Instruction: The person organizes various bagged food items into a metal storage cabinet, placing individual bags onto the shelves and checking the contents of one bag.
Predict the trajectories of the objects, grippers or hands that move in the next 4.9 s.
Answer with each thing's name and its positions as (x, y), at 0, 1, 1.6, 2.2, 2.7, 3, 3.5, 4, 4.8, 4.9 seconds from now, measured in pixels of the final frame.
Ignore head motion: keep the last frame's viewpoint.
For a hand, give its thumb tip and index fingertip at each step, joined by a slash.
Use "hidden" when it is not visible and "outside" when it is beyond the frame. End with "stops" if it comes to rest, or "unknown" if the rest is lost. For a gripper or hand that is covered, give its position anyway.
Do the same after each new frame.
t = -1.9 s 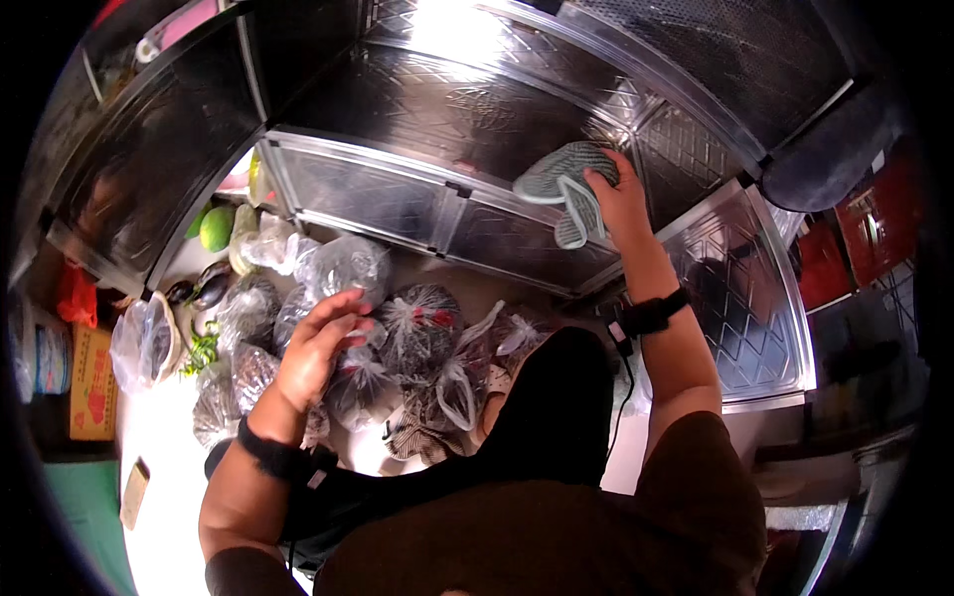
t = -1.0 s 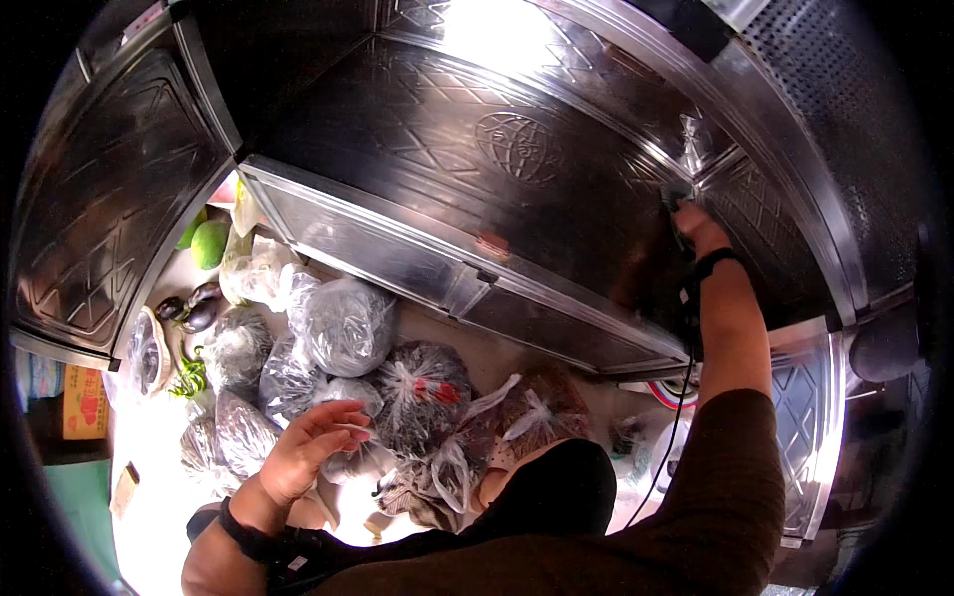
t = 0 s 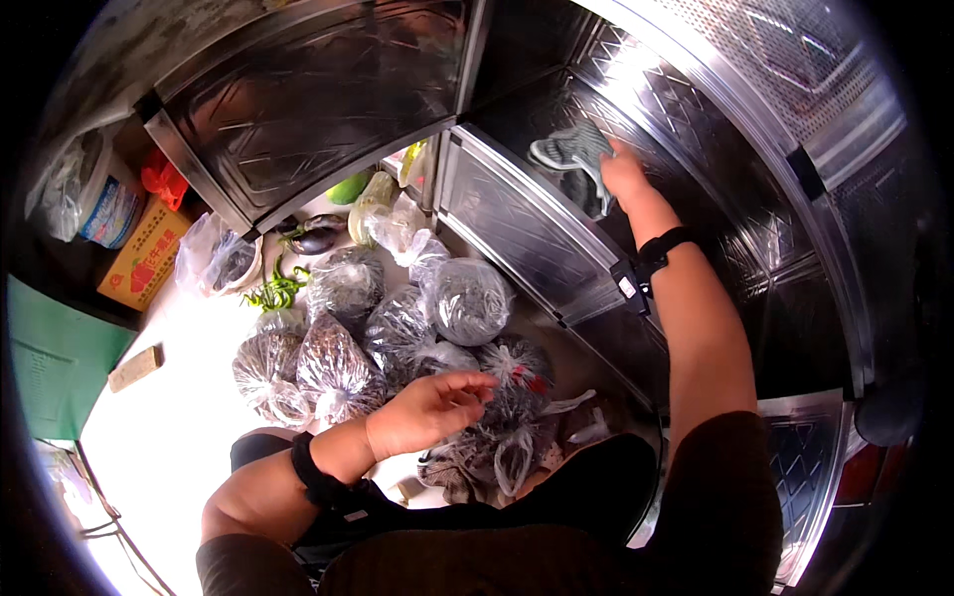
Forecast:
gray-green striped cloth: (575, 161) (429, 185) (494, 120) (580, 186) (650, 256) (662, 271) (710, 216) (587, 191) (729, 351) (744, 345)
right hand: (601, 153)/(607, 142) (444, 186)/(438, 175) (498, 134)/(499, 110) (591, 206)/(590, 200) (663, 270)/(669, 251) (686, 318)/(682, 282) (745, 209)/(749, 194) (596, 221)/(587, 207) (735, 380)/(738, 367) (756, 358)/(760, 349)

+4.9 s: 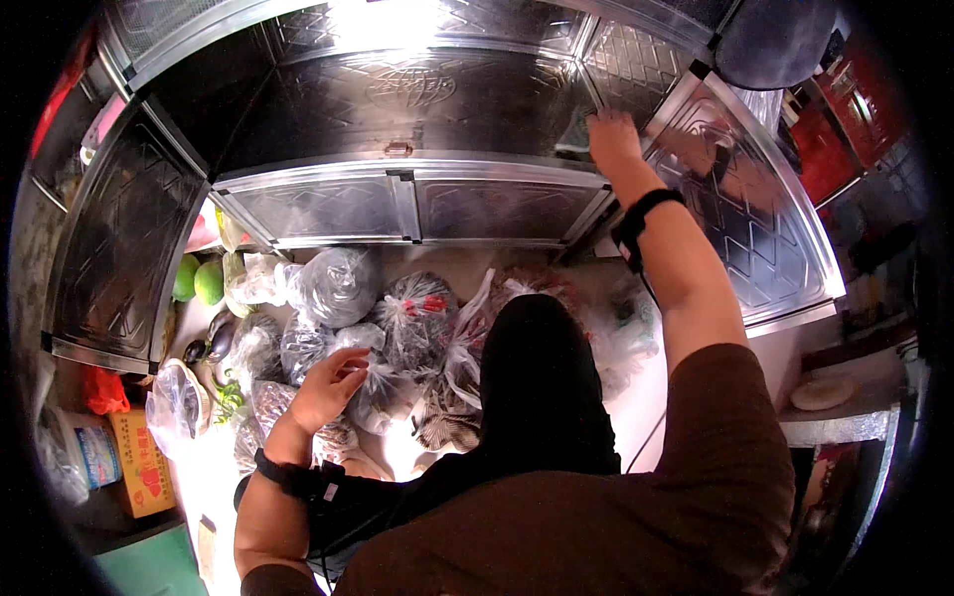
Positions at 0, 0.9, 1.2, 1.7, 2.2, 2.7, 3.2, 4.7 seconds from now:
gray-green striped cloth: (577, 134) (558, 239) (570, 129) (470, 105) (520, 144) (487, 164) (517, 168) (485, 182)
right hand: (598, 133)/(597, 124) (584, 213)/(572, 205) (595, 137)/(593, 110) (479, 133)/(466, 120) (560, 122)/(546, 112) (490, 133)/(490, 112) (517, 172)/(512, 144) (483, 164)/(473, 138)

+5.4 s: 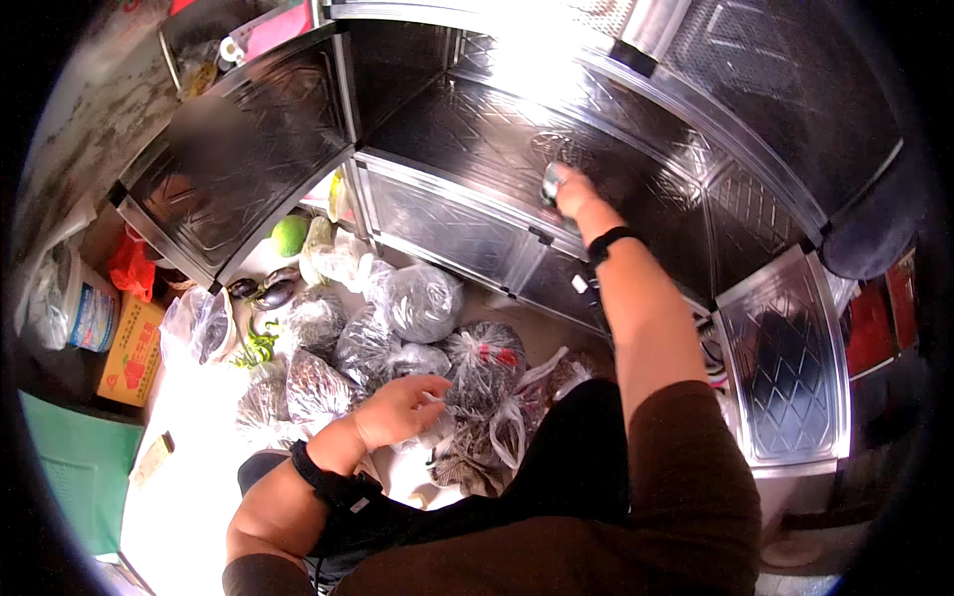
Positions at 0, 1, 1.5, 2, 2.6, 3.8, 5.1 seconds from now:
gray-green striped cloth: (552, 183) (342, 387) (331, 372) (336, 375) (327, 377) (414, 384) (434, 419)
clear bag of dark dried leaves: (422, 302) (422, 302) (422, 302) (422, 302) (422, 302) (463, 229) (468, 283)
left hand: (441, 409)/(448, 387) (331, 350)/(344, 351) (313, 335)/(332, 336) (318, 338)/(334, 338) (306, 340)/(324, 339) (325, 321)/(410, 309) (380, 317)/(435, 328)
right hand: (558, 185)/(549, 167) (425, 282)/(421, 270) (497, 360)/(536, 356) (490, 359)/(517, 344) (470, 334)/(501, 290) (576, 292)/(552, 271) (491, 146)/(449, 161)

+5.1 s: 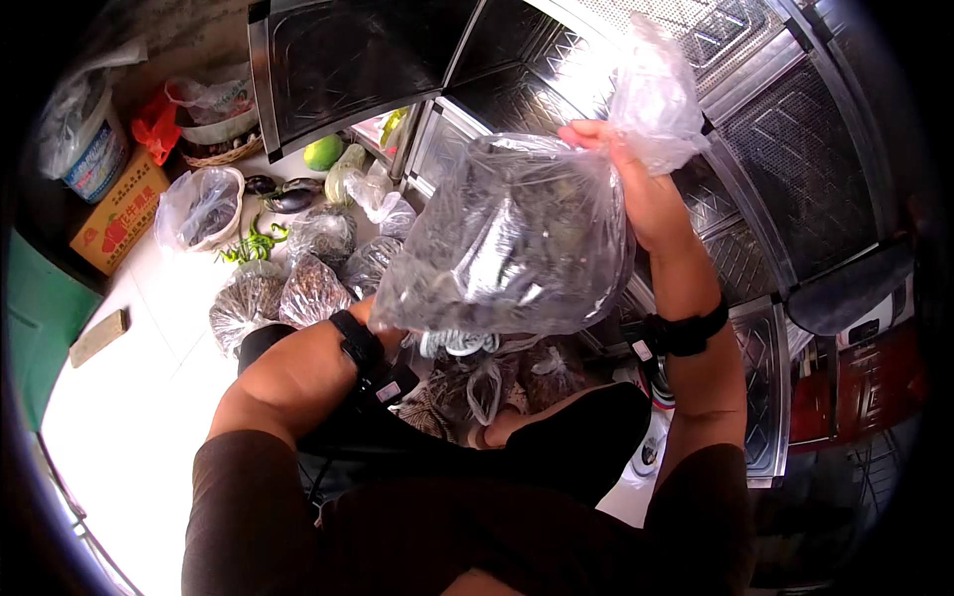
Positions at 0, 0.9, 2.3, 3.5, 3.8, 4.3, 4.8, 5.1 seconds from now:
gray-green striped cloth: (455, 343) (451, 342) (411, 301) (381, 249) (388, 254) (370, 252) (319, 260) (313, 271)
clear bag of dark dried leaves: (510, 238) (527, 281) (477, 247) (517, 74) stops
left hand: (440, 234)/(482, 260) (439, 250)/(497, 282) (449, 295)/(441, 259) (401, 236)/(378, 217) (405, 232)/(387, 217) (376, 223)/(365, 212) (292, 191)/(306, 197) (287, 200)/(299, 207)
right hand: (621, 133)/(581, 130) (607, 171)/(574, 169) (495, 309)/(548, 210) (548, 85)/(531, 47) (533, 94)/(534, 45) (521, 164)/(520, 140) (480, 329)/(482, 317) (459, 331)/(491, 312)

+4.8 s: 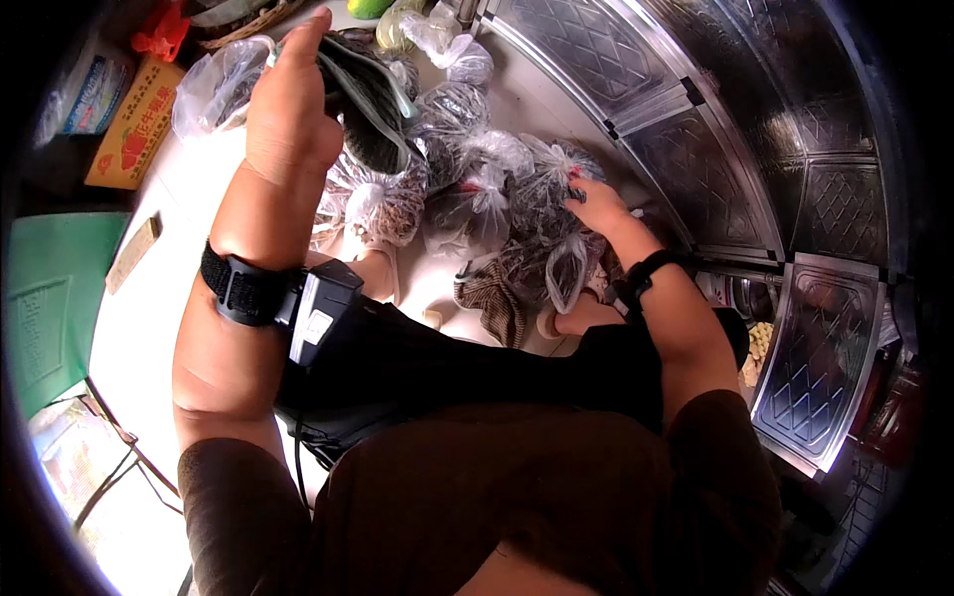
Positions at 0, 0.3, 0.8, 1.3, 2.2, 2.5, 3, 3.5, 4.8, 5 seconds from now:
gray-green striped cloth: (364, 104) (356, 120) (366, 119) (342, 117) (359, 156) (435, 115) (470, 190) (467, 185) (478, 203) (468, 208)
clear bag of dried brownish strips: (449, 125) (449, 125) (449, 125) (454, 129) (506, 130) (522, 125) (541, 205) (486, 249) (534, 190) (527, 187)
left hand: (319, 21)/(341, 26) (311, 33)/(331, 40) (323, 33)/(353, 44) (282, 49)/(308, 52) (360, 75)/(360, 63) (501, 125)/(452, 35) (515, 183)/(516, 167) (472, 223)/(491, 176) (503, 162)/(496, 143) (498, 152)/(494, 132)
right hand: (570, 198)/(573, 183) (542, 196)/(581, 179) (578, 192)/(591, 187) (492, 162)/(510, 154) (541, 113)/(532, 101) (582, 154)/(556, 131) (564, 172)/(585, 79) (553, 166)/(534, 146) (562, 105)/(569, 117) (557, 119)/(562, 93)

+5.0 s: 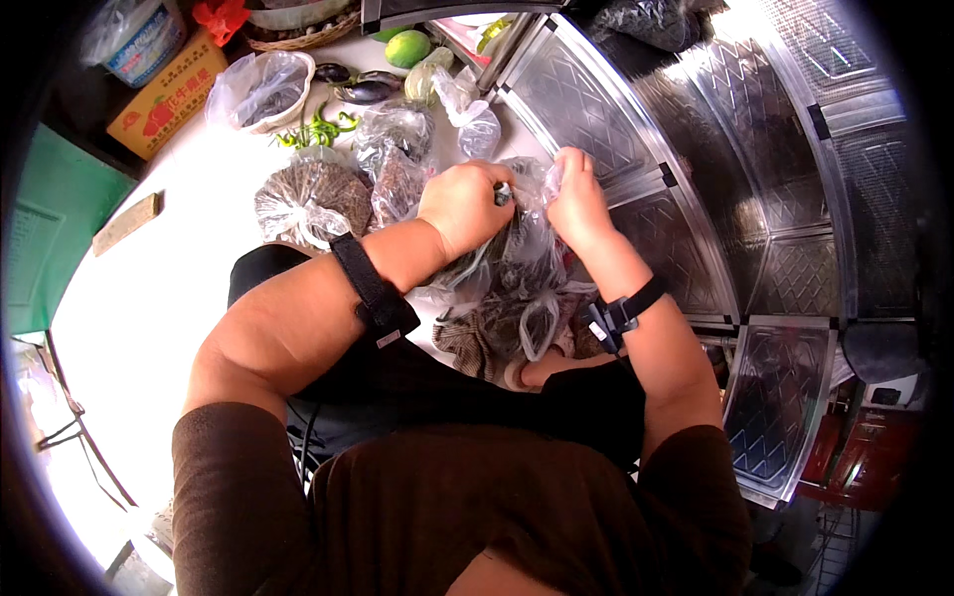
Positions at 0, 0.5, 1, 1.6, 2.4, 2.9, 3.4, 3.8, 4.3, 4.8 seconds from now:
gray-green striped cloth: (477, 246) (478, 227) (468, 230) (467, 249) (452, 242) (475, 228) (487, 191) (506, 160) stops
clear bag of dried brownish strips: (522, 241) (509, 259) (594, 158) (574, 164) (552, 163) (651, 115) outside stops
left hand: (510, 204)/(509, 188) (516, 179)/(512, 156) (491, 131)/(501, 173) (521, 185)/(525, 147) (480, 149)/(502, 154) (500, 140)/(509, 144) (512, 144)/(501, 141) (531, 134)/(509, 124) (534, 138)/(510, 119) (540, 139)/(511, 113)
right hand: (556, 187)/(564, 167) (544, 229)/(541, 216) (692, 162)/(664, 147) (669, 149)/(629, 135) (650, 187)/(600, 170) (694, 158)/(672, 136) (714, 6)/(701, 1) (706, 8)/(701, 20) (708, 26)/(705, 39) (702, 15)/(698, 24)

